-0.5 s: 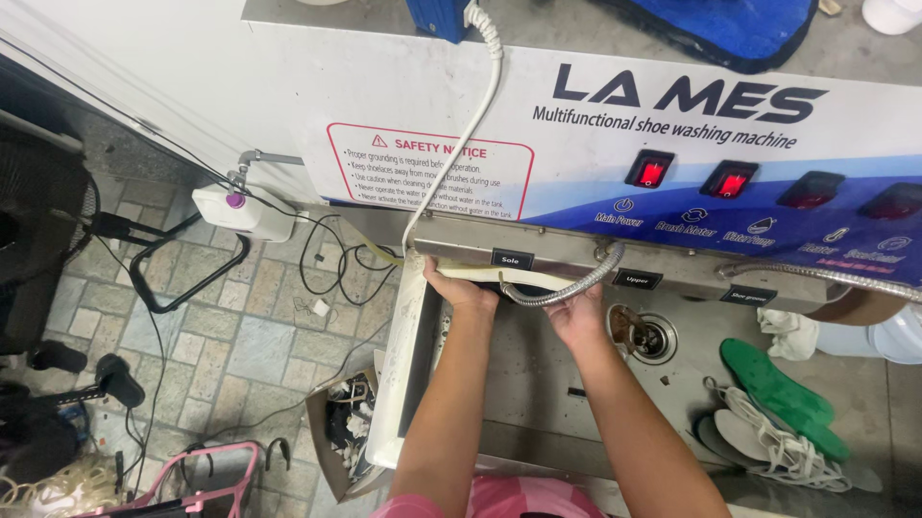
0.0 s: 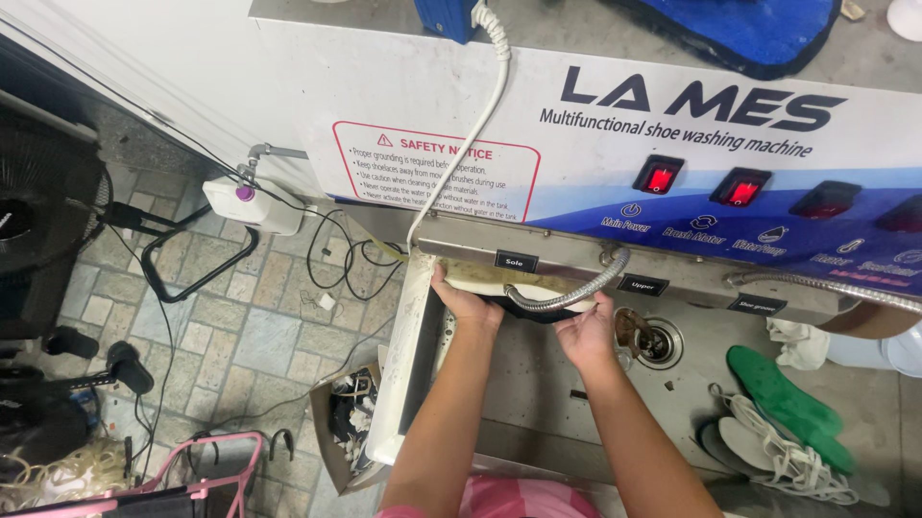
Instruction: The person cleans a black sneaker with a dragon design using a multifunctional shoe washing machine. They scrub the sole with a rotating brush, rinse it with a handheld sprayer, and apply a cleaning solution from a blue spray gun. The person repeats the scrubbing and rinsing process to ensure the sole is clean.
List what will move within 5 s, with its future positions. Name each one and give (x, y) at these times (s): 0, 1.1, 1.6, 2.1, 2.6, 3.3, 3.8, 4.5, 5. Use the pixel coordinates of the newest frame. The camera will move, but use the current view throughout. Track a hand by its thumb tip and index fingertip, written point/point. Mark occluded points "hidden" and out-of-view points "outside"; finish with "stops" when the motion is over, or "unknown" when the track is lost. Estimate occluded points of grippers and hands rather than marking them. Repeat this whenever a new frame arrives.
black sneaker with cream sole: (519, 294) (496, 360) (481, 362) (485, 334) (456, 400) (485, 310) (478, 288) (478, 290) (471, 306)
left hand: (435, 264)/(462, 236) (426, 331)/(452, 309) (430, 304)/(454, 292) (500, 436)/(432, 347) (394, 441)/(432, 377) (417, 296)/(449, 286) (419, 261)/(450, 257) (415, 262)/(448, 251) (393, 295)/(430, 272)
right hand: (598, 289)/(573, 278) (560, 391)/(550, 346) (519, 365)/(500, 332) (511, 373)/(504, 331) (525, 378)/(509, 326) (568, 303)/(552, 297) (557, 273)/(549, 272) (555, 272)/(550, 265) (548, 295)/(534, 281)

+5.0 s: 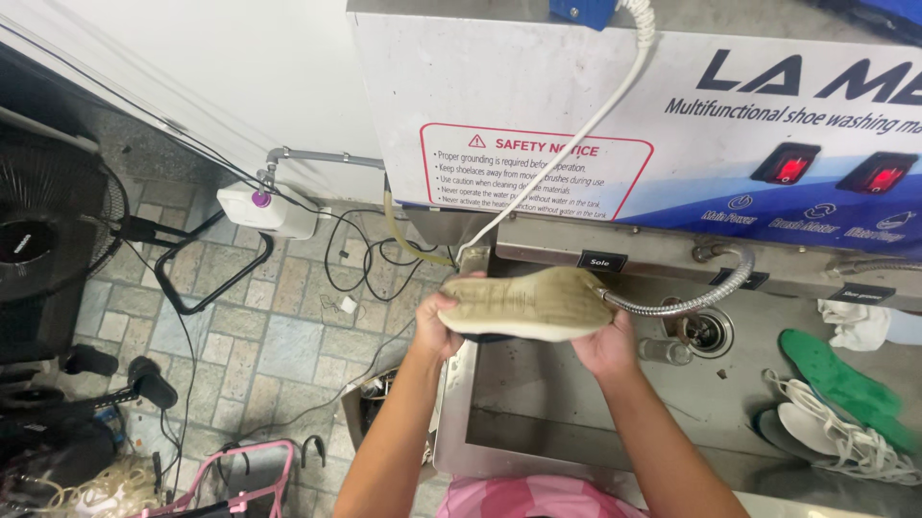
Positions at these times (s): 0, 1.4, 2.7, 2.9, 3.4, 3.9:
black sneaker with cream sole: (526, 305) (542, 362) (551, 287) (553, 285) (559, 290) (558, 290)
left hand: (449, 299)/(482, 273) (438, 359)/(484, 320) (515, 234)/(548, 237) (521, 231)/(544, 233) (525, 234)/(555, 239) (523, 233)/(555, 237)
right hand: (603, 290)/(587, 276) (626, 368)/(629, 322) (609, 274)/(584, 268) (604, 265)/(582, 260) (614, 270)/(590, 269) (625, 269)/(590, 261)

